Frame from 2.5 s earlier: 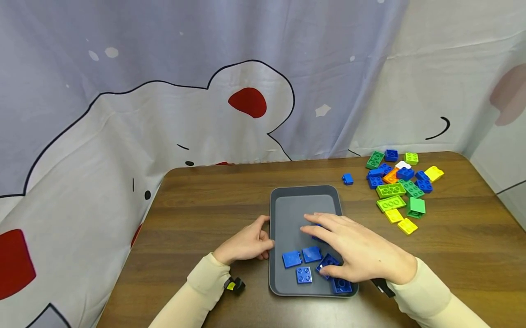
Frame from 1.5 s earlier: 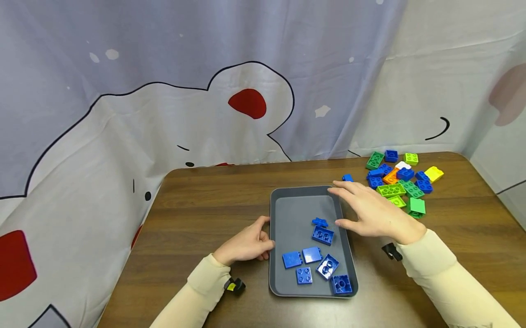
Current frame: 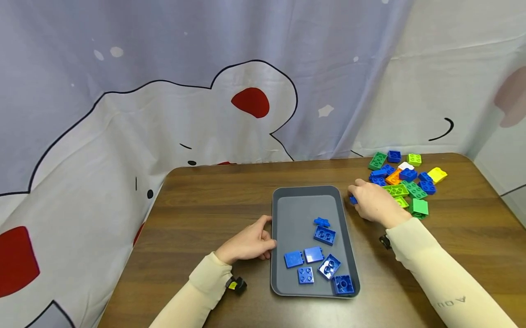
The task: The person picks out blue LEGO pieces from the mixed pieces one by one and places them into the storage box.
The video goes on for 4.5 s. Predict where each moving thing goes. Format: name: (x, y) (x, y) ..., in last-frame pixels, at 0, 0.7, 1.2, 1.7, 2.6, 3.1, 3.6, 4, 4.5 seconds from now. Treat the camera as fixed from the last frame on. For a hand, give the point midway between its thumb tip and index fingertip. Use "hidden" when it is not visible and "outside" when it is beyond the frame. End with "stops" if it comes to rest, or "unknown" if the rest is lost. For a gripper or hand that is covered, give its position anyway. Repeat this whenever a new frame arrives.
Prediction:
small blue LEGO brick: (353, 200) (361, 214) (346, 228) (333, 244) (327, 249) stops
right hand: (347, 199) (353, 215) (338, 231) (326, 247) (317, 248) (345, 219) (377, 186) (388, 173) (395, 175)

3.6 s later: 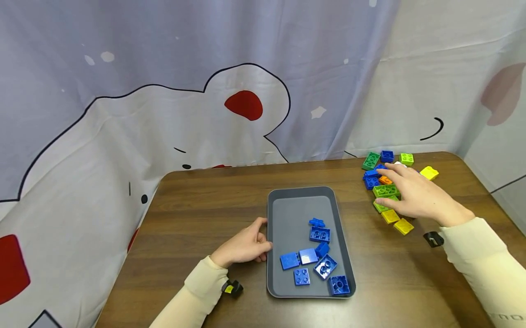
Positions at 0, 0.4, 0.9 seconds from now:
right hand: (370, 185) (381, 173) (388, 174)

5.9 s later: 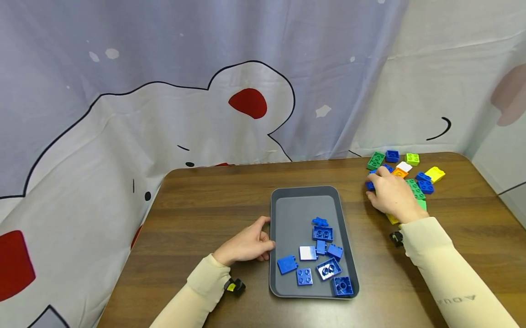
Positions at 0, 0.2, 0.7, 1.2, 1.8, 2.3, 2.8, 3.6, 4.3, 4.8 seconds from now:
blue square LEGO brick: (372, 186) (364, 190) (356, 202) (357, 201) (337, 219) (336, 223) (337, 238) stops
right hand: (362, 186) (356, 189) (349, 202) (349, 201) (329, 221) (328, 226) (323, 223) (347, 197) (366, 174) (367, 176)

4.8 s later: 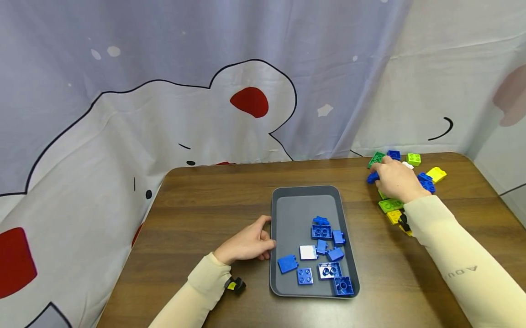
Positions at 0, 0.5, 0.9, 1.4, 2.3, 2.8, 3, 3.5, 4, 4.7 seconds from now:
tall thin blue LEGO brick: (373, 177) (364, 185) (356, 193) (337, 221) (314, 244) stops
blue square LEGO brick: (385, 172) (385, 172) (385, 172) (385, 172) (385, 172) (385, 172) (385, 172) (385, 172) (372, 183) (360, 197)
right hand: (368, 176) (360, 185) (351, 194) (328, 220) (308, 240) (331, 223) (340, 211) (355, 188) (362, 182) (354, 195)

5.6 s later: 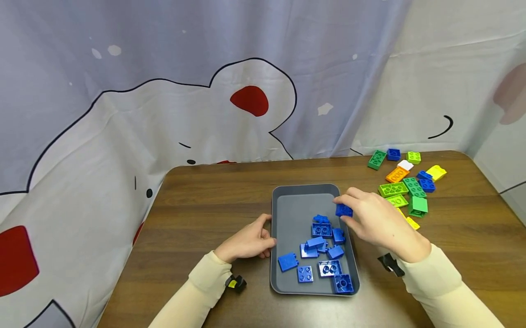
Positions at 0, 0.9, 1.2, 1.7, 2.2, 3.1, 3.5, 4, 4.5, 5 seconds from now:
blue square LEGO brick: (344, 210) (332, 234) (330, 242) stops
blue square LEGO brick: (427, 185) (427, 185) (427, 185) (427, 185) (427, 185) (427, 185) (428, 187) (435, 203) (443, 224) (390, 240)
right hand: (333, 210) (319, 234) (316, 237) (324, 228) (368, 204) (412, 189) (417, 190) (424, 202) (430, 224) (380, 240)

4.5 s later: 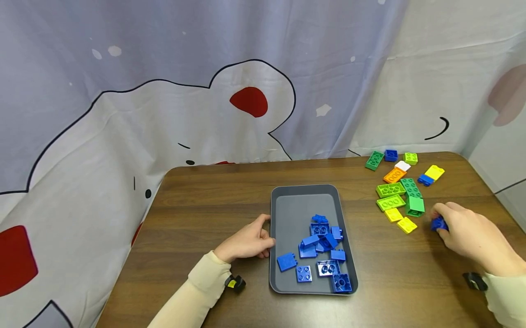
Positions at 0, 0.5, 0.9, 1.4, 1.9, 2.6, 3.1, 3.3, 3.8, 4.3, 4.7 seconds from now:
blue square LEGO brick: (439, 223) (388, 240) (350, 247) (321, 252) (312, 253) (308, 268) stops
right hand: (426, 224) (377, 240) (340, 246) (312, 253) (304, 255) (327, 232) (371, 191) (381, 183) (406, 177) (416, 180) (421, 186)

